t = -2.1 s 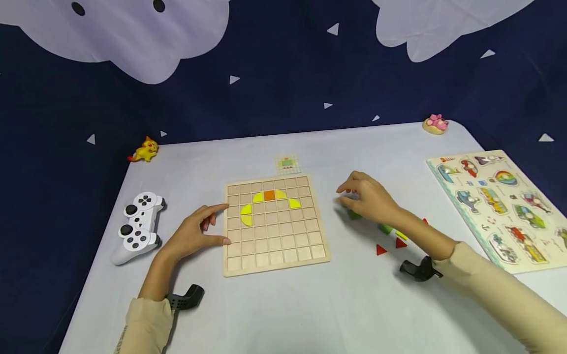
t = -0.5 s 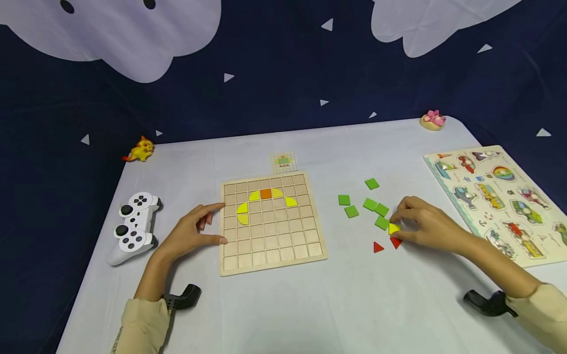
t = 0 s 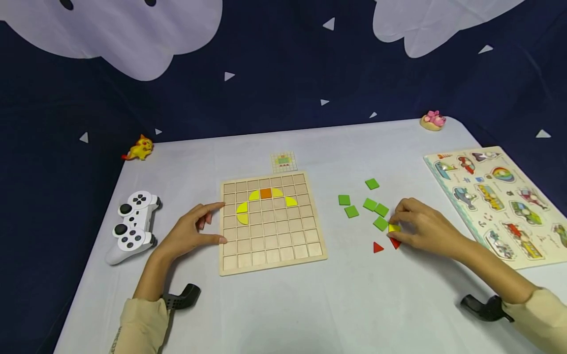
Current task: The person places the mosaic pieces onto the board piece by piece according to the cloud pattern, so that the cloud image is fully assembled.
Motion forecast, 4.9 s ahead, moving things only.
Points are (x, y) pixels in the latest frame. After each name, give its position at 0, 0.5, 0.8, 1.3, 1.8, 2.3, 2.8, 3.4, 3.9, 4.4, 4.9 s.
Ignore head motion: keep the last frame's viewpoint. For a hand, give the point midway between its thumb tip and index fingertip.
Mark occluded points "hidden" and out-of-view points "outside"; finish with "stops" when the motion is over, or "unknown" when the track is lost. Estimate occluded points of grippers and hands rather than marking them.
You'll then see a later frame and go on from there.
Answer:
yellow quarter-circle tile: (393, 228) (393, 228) (381, 223) (342, 215) (312, 212) (295, 211) stops
right hand: (391, 233) (392, 233) (380, 228) (340, 220) (310, 216) (294, 215) (290, 215) (290, 215) (312, 204) (349, 201) (342, 200)

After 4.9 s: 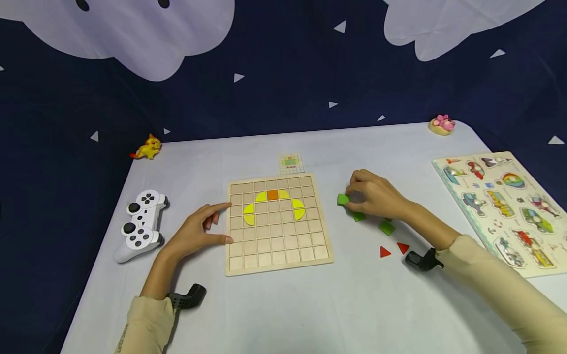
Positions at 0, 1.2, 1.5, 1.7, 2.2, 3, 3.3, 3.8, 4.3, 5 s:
green square tile: (343, 200) (265, 207) stops
green square tile: (379, 187) (379, 187) (379, 187) (379, 187) (379, 187) (379, 187) (381, 188) (380, 190) (350, 193) (297, 200)
right hand: (349, 202) (270, 208) (268, 209) (265, 209) (276, 204) (364, 193) (379, 191) (382, 193) (353, 195) (299, 202)

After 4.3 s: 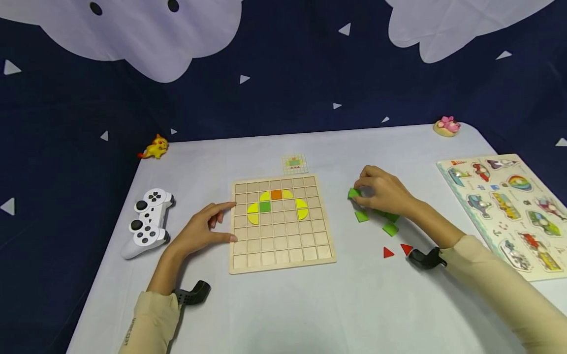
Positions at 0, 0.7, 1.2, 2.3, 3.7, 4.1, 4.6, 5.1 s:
green square tile: (353, 194) (300, 200) (280, 204) stops
green square tile: (381, 209) (381, 209) (381, 209) hidden (355, 203) (316, 201) (290, 204) (287, 204)
right hand: (357, 196) (303, 202) (281, 207) (325, 205) (361, 205) (321, 203) (294, 205) (292, 205)

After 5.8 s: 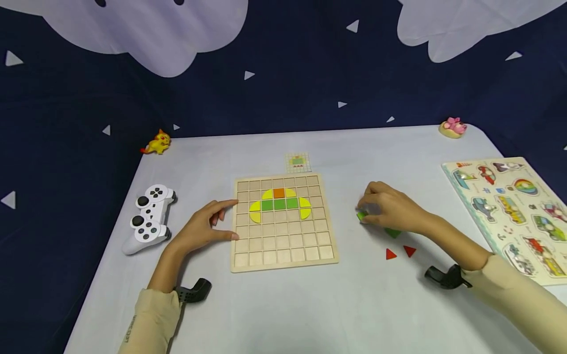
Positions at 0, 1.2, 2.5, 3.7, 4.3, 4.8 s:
green square tile: (362, 215) (309, 213) (267, 217) stops
green square tile: (396, 215) (396, 215) (396, 215) (395, 213) (395, 215) (382, 212)
right hand: (361, 216) (314, 215) (271, 218) (394, 215) (398, 218) (384, 216)

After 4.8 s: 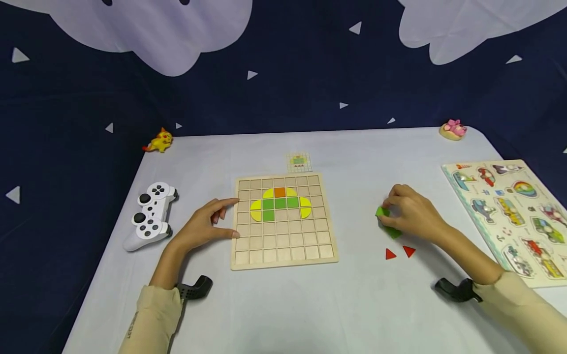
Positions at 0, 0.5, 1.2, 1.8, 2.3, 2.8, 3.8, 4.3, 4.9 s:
green square tile: (382, 212) (356, 209) (324, 210) (292, 214) (281, 214) stops
right hand: (384, 216) (360, 212) (326, 212) (292, 217) (282, 217) (285, 215) (391, 231) (396, 234) (388, 232)

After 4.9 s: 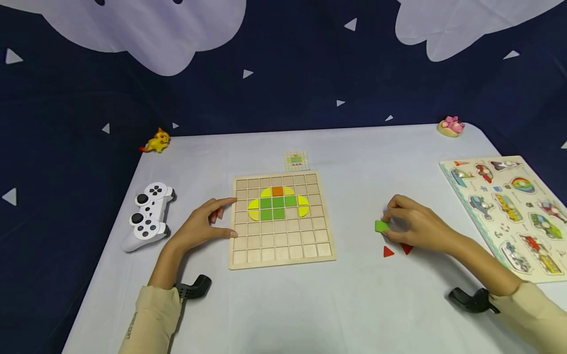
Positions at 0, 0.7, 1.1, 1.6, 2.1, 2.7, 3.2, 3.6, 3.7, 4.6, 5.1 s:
green square tile: (382, 226) (346, 222) (324, 222) (305, 218) (293, 213) stops
red triangle tile: (388, 252) (388, 252) (388, 252) (388, 252) (388, 252) (388, 252) (388, 252) (388, 252) (388, 252) (386, 246) (369, 241)
right hand: (386, 229) (351, 226) (328, 225) (308, 220) (296, 215) (296, 213) (347, 229) (376, 247) (383, 249) (388, 249) (371, 243)

